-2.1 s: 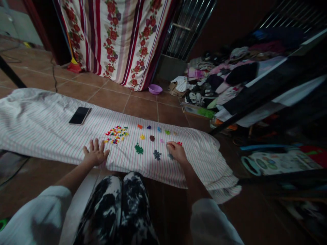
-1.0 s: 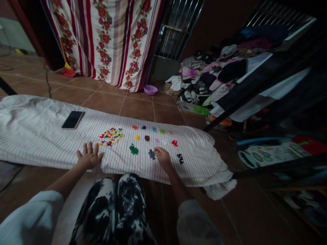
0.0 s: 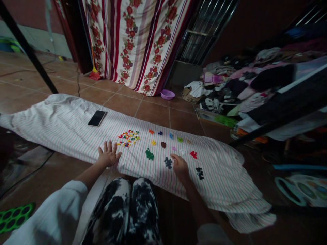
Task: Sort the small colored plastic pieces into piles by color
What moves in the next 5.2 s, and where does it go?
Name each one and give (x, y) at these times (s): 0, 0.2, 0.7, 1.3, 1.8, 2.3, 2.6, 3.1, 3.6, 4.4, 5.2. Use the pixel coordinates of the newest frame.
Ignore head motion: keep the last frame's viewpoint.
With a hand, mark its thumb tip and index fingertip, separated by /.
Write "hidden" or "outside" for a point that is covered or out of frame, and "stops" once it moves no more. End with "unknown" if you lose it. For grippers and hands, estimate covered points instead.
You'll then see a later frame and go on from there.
small dark grey plastic piece: hidden hidden hidden hidden (126, 141) (132, 144) (149, 148) (167, 157) (164, 161) hidden hidden
right hand: (175, 160)/(170, 155) (167, 154)/(163, 151) (131, 146)/(128, 146) (128, 143)/(126, 144) (128, 143)/(126, 144) (134, 147)/(130, 146) (151, 150)/(147, 147) (171, 161)/(166, 157) (164, 162)/(163, 161) (164, 159)/(161, 158) (129, 142)/(128, 143)

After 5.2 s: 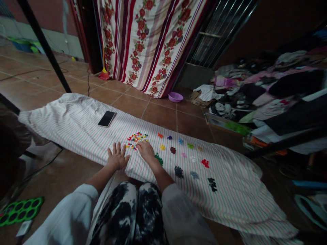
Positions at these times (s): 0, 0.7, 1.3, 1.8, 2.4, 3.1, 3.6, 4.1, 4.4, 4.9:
small dark grey plastic piece: hidden hidden (140, 144) (176, 159) (176, 168) hidden hidden hidden hidden hidden
right hand: (138, 145)/(136, 146) (135, 144)/(135, 144) (142, 146)/(139, 143) (178, 162)/(174, 159) (178, 170)/(176, 166) (171, 165)/(170, 161) (138, 151)/(136, 150) (135, 149)/(134, 148) (133, 149)/(134, 148) (138, 148)/(137, 146)

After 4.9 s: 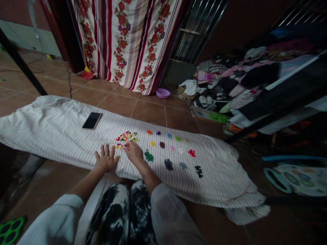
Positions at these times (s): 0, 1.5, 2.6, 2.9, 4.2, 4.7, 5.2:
small dark blue plastic piece: (125, 145) (155, 134) hidden hidden hidden hidden hidden
small red plastic piece: hidden hidden hidden (124, 146) (194, 153) (192, 151) hidden
right hand: (127, 147)/(126, 145) (156, 136)/(153, 135) (124, 148)/(122, 147) (126, 149)/(122, 148) (197, 155)/(194, 152) (195, 150)/(192, 148) (144, 150)/(141, 148)

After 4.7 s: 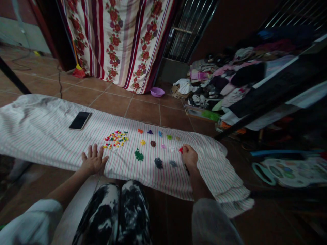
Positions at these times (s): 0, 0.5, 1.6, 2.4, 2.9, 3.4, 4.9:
small red plastic piece: hidden hidden (114, 143) (142, 144) (179, 150) (185, 150) hidden
left hand: (106, 156)/(101, 147) (107, 156)/(102, 147) (103, 158)/(102, 149) (103, 159)/(102, 149) (103, 159)/(102, 149) (102, 159)/(102, 150) (100, 148)/(97, 141)
right hand: (185, 148)/(183, 146) (134, 149)/(131, 148) (115, 145)/(113, 144) (143, 147)/(140, 145) (181, 151)/(179, 149) (187, 150)/(185, 149) (136, 147)/(133, 146)

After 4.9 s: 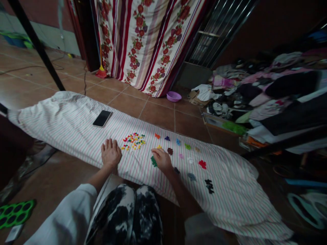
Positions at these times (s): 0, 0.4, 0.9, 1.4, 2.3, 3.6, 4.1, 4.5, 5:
small red plastic piece: hidden hidden hidden (133, 143) (189, 161) (205, 162) hidden hidden hidden
right hand: (154, 153)/(150, 151) (129, 146)/(126, 144) (126, 146)/(124, 146) (134, 145)/(132, 144) (190, 164)/(188, 161) (207, 163)/(204, 160) (153, 145)/(150, 144) (128, 143)/(126, 143) (125, 142)/(125, 141)

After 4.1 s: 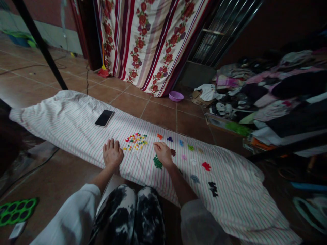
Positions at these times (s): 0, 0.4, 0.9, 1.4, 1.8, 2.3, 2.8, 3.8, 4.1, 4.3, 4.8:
small red plastic piece: hidden hidden (127, 140) (129, 139) (148, 144) (196, 159) (208, 168) (208, 166) (209, 167) (209, 167) hidden
right hand: (156, 146)/(153, 144) (130, 143)/(128, 143) (127, 142)/(128, 141) (130, 142)/(129, 141) (148, 147)/(146, 145) (197, 161)/(194, 158) (210, 169)/(206, 165) (210, 168)/(208, 164) (207, 169)/(207, 165) (206, 169)/(208, 165) (210, 167)/(207, 165)

